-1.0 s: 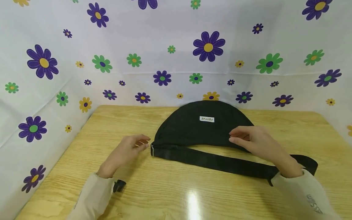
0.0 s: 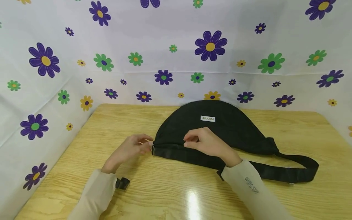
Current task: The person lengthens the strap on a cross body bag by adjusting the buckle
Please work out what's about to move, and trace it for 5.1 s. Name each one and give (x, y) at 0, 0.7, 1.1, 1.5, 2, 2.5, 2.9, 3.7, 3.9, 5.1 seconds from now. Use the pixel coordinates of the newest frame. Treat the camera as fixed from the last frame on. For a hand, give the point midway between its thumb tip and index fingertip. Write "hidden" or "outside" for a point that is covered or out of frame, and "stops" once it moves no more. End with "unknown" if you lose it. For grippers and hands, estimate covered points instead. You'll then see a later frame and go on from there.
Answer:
left hand: (155, 141) (156, 141) (157, 140) (158, 140) (159, 141) (160, 143) (162, 142) (164, 140) stops
right hand: (185, 143) (174, 145) (169, 147) (165, 147) (167, 145) (169, 142) stops

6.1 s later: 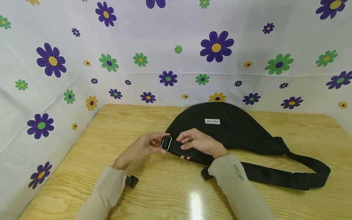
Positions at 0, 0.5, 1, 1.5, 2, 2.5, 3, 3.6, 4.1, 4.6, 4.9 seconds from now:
left hand: (169, 142) (171, 145) (170, 143) (170, 143) (171, 146) (171, 144) (172, 147) (172, 146) (172, 147) (172, 149) (172, 150)
right hand: (179, 145) (173, 144) (183, 145) (181, 145) (176, 143) (185, 147) (177, 144) (186, 145) (180, 144) stops

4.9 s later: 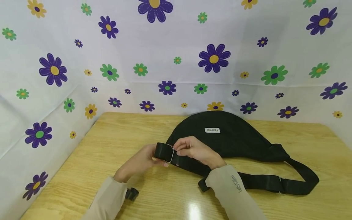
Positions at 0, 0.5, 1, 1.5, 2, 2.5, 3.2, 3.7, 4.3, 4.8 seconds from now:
left hand: (170, 158) (170, 157) (169, 156) (168, 155) (168, 154) (168, 156) (169, 154) (167, 151) (166, 150) (163, 148)
right hand: (176, 151) (177, 150) (174, 149) (169, 153) (166, 154) (166, 155) (170, 154) (183, 150) (197, 153) (205, 153)

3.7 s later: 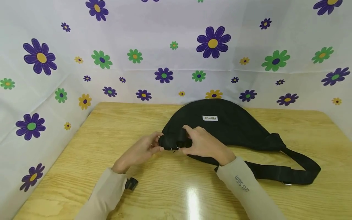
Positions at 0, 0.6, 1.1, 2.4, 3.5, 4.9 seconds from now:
left hand: (165, 142) (163, 140) (161, 139) (187, 134) (205, 143) (208, 140)
right hand: (181, 141) (195, 143) (203, 144) (206, 144) (211, 143) (219, 145)

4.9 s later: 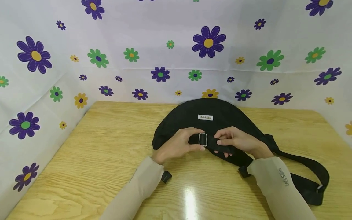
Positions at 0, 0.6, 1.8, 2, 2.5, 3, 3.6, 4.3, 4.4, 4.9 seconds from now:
left hand: (204, 139) (205, 137) (204, 133) (206, 135) (207, 136) (202, 131) (205, 132) (206, 139) (205, 138) (203, 133)
right hand: (215, 143) (214, 141) (217, 143) (215, 142) (211, 139) (216, 140) (213, 139) (211, 136) (211, 135) (209, 133)

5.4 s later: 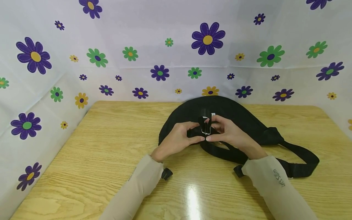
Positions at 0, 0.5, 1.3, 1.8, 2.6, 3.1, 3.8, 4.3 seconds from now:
left hand: (203, 131) (203, 132) (200, 134) (195, 136) (183, 134) (181, 135) (172, 150) (167, 154)
right hand: (206, 130) (203, 129) (207, 131) (212, 137) (221, 142) (223, 143) (238, 150) (260, 151)

